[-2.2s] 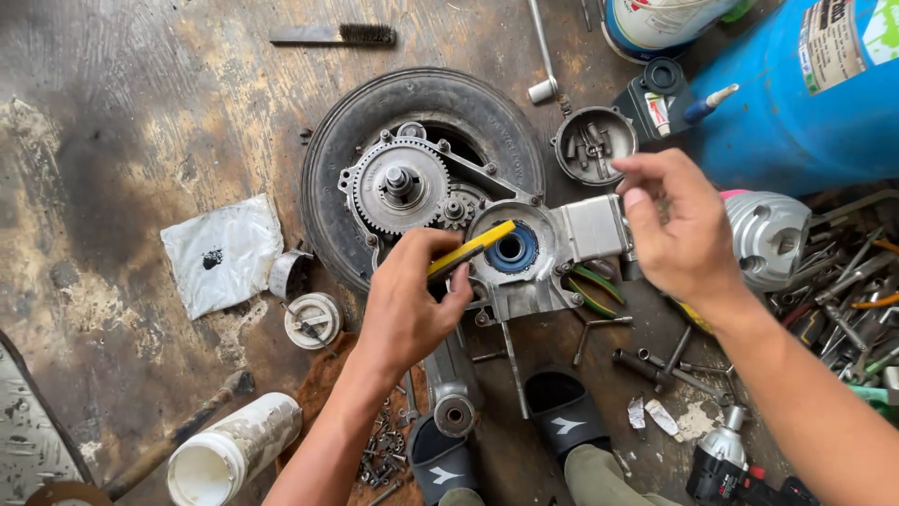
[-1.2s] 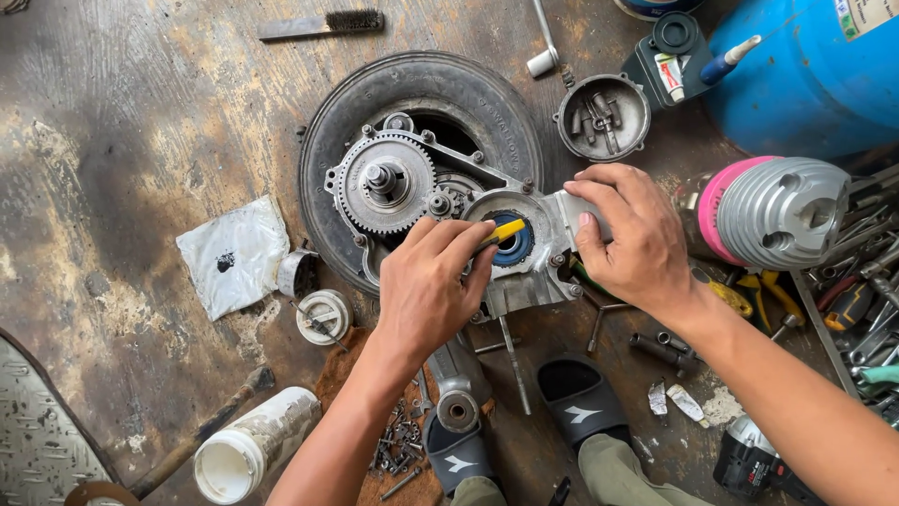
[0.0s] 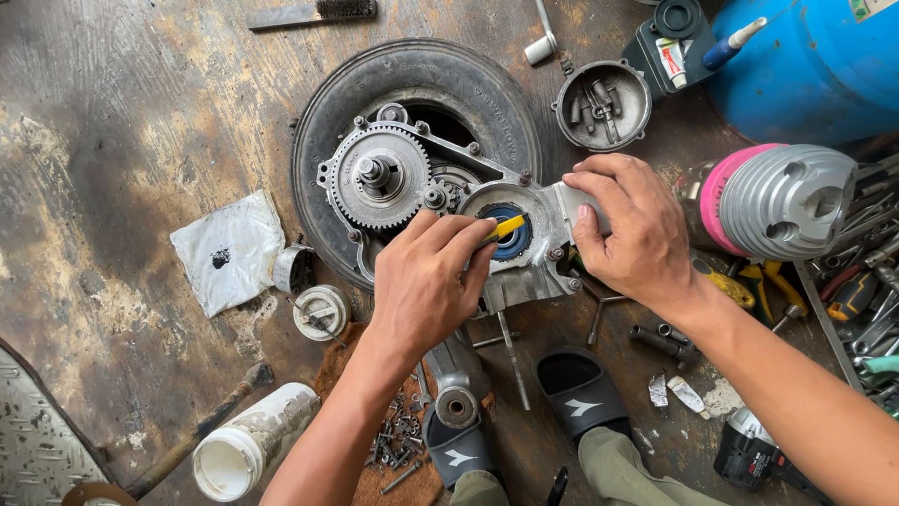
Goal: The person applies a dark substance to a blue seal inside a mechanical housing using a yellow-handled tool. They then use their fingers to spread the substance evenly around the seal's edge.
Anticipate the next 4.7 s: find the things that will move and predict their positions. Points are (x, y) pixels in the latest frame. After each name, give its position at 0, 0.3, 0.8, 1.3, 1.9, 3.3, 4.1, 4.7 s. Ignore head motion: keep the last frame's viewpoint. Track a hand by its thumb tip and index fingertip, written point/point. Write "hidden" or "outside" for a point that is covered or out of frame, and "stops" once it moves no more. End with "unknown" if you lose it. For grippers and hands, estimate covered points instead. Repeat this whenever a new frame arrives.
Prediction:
left hand: (489, 239)/(494, 223) (490, 241)/(494, 227) (492, 245)/(496, 231) (487, 240)/(491, 231) (486, 243)/(491, 234) (482, 236)/(487, 228) (482, 224)/(487, 220) (485, 218)/(488, 217)

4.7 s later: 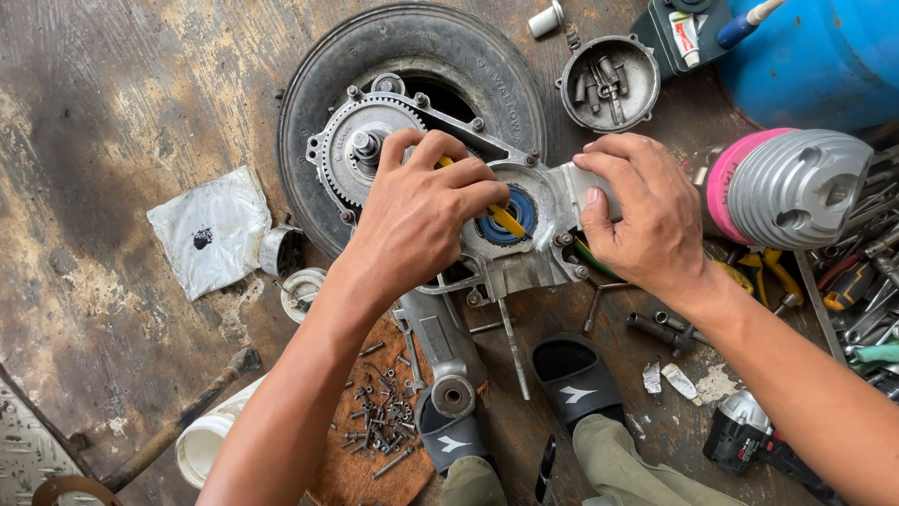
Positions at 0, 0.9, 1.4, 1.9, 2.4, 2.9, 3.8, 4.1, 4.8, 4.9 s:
yellow utility knife: (486, 201) (485, 198) (486, 196) (475, 199) (489, 201) (527, 228) (344, 227) (342, 229) (331, 235) (346, 236)
left hand: (488, 200)/(492, 198) (486, 196)/(500, 193) (490, 201)/(500, 196) (472, 190)/(486, 194) (462, 203)/(483, 210) (374, 236)/(390, 196) (281, 250)/(287, 237) (284, 248)/(292, 236) (264, 254)/(290, 237) (263, 256)/(293, 240)
right hand: (597, 186)/(577, 156) (595, 194)/(582, 160) (544, 205)/(514, 199) (558, 193)/(529, 200) (506, 207)/(474, 224) (528, 231)/(494, 226) (345, 217)/(350, 212) (332, 213)/(350, 213) (347, 226)/(343, 215) (365, 234)/(349, 220)

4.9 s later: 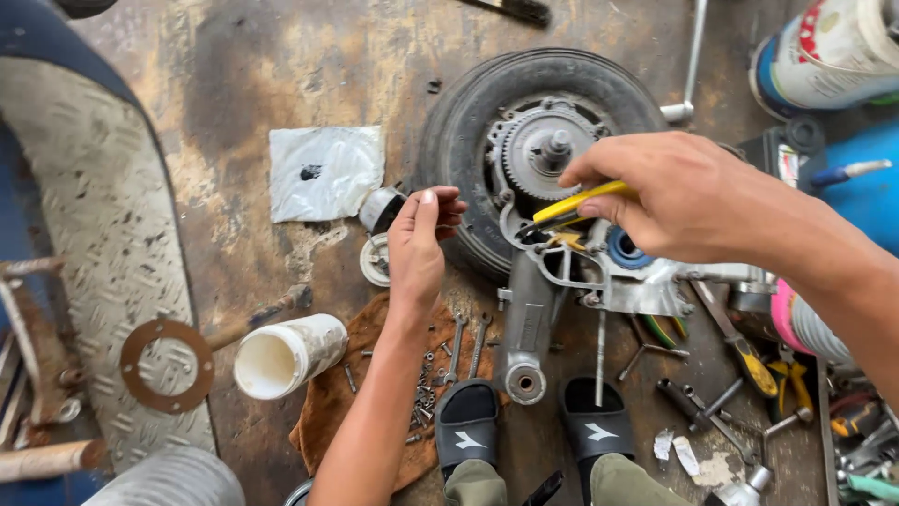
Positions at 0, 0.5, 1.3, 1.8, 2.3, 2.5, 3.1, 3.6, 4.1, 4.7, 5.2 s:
yellow utility knife: (576, 202) (713, 226) (678, 206) (672, 208) (668, 207) (668, 207) (671, 210) (673, 217) (671, 223) (669, 225) (687, 221)
left hand: (428, 196)/(456, 194) (486, 218)/(504, 218) (490, 217)/(504, 215) (488, 215)/(503, 213) (489, 216)/(502, 212) (489, 215)/(503, 213) (491, 214)/(503, 211) (490, 215)/(503, 211) (491, 214)/(502, 210) stops
right hand: (600, 206)/(587, 190) (717, 233)/(687, 231) (685, 236)/(670, 235) (687, 236)/(667, 235) (679, 234)/(662, 237) (680, 234)/(663, 237) (673, 233)/(658, 235) (678, 229)/(656, 230) (675, 226)/(660, 229) (681, 220)/(656, 214) (696, 220)/(694, 207)

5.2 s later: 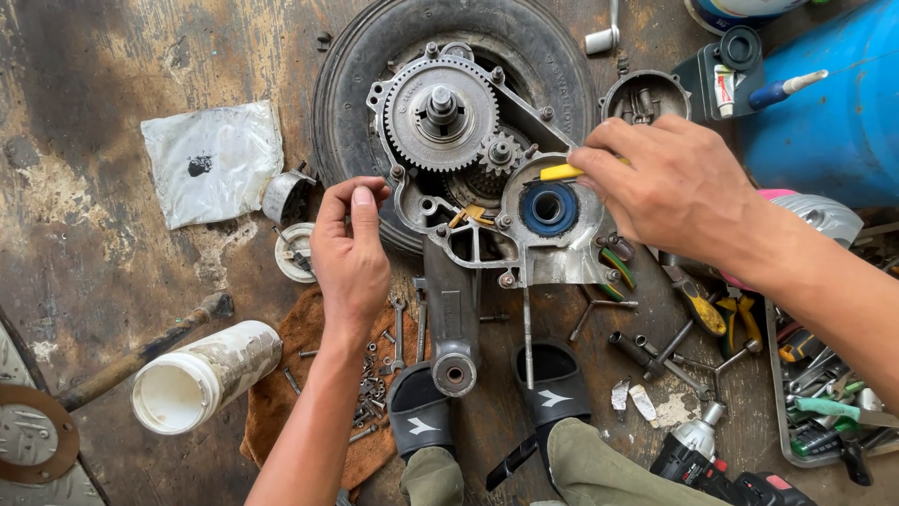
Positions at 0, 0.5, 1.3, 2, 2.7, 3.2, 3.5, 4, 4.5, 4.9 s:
yellow utility knife: (576, 170) (590, 202) (590, 198) (590, 203) (594, 200) (612, 176) (647, 280) (581, 290) (569, 284) (569, 283)
left hand: (367, 194)/(382, 185) (394, 199)/(406, 186) (392, 198)/(403, 186) (392, 197)/(402, 186) (394, 197)/(404, 186) (417, 204)/(427, 192) (472, 216)/(476, 199) (479, 218)/(488, 203) stops
right hand: (586, 168)/(581, 154) (603, 203)/(583, 197) (599, 203)/(579, 211) (605, 212)/(583, 219) (617, 206)/(586, 212) (642, 180)/(620, 161) (628, 297)/(628, 245) (575, 288)/(566, 260) (566, 281)/(556, 255) (566, 282)/(556, 254)

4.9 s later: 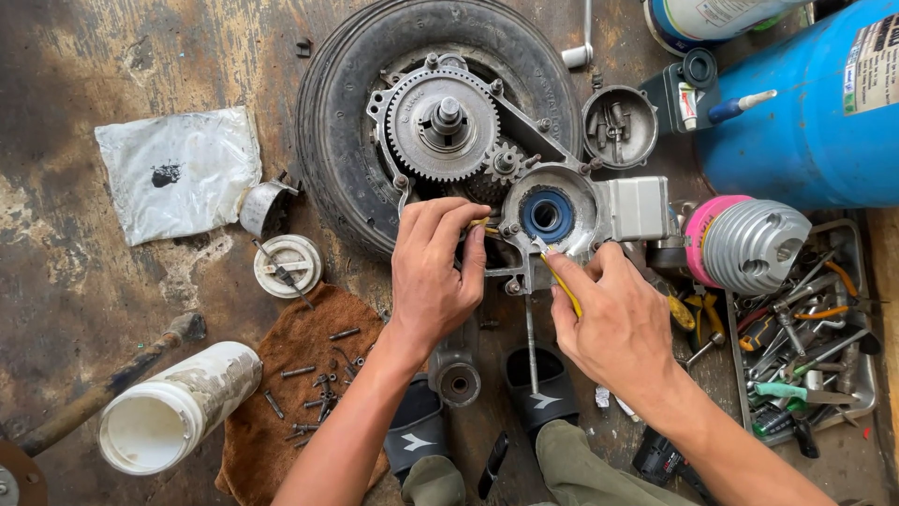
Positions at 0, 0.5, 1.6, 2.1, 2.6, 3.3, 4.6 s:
yellow utility knife: (565, 285) (560, 274) (579, 276) (586, 276) (599, 271) (635, 272) (450, 209)
left hand: (477, 224)/(490, 208) (476, 223)/(489, 208) (476, 224)/(490, 208) (477, 223)/(490, 208) (475, 225)/(491, 208) (535, 289)/(535, 257) (455, 235)/(448, 200)
right hand: (562, 284)/(551, 256) (565, 284)/(552, 258) (573, 289)/(558, 262) (581, 287)/(566, 258) (594, 285)/(579, 255) (628, 278)/(635, 232) (538, 269)/(551, 226)

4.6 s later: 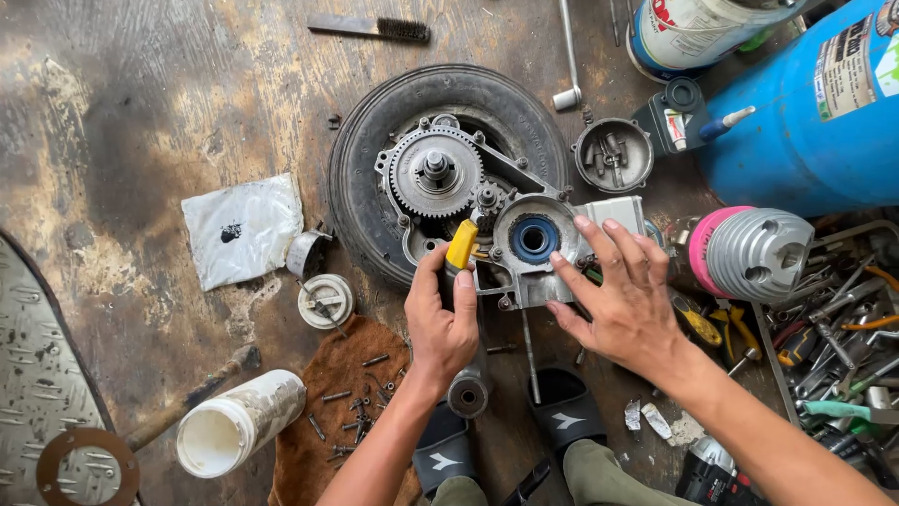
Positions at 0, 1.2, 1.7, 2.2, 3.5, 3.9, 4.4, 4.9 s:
right hand: (547, 299)/(555, 260) (550, 288)/(559, 265) (551, 300)/(547, 268) (564, 302)/(546, 266) (557, 297)/(519, 260) (557, 298)/(524, 261) stops

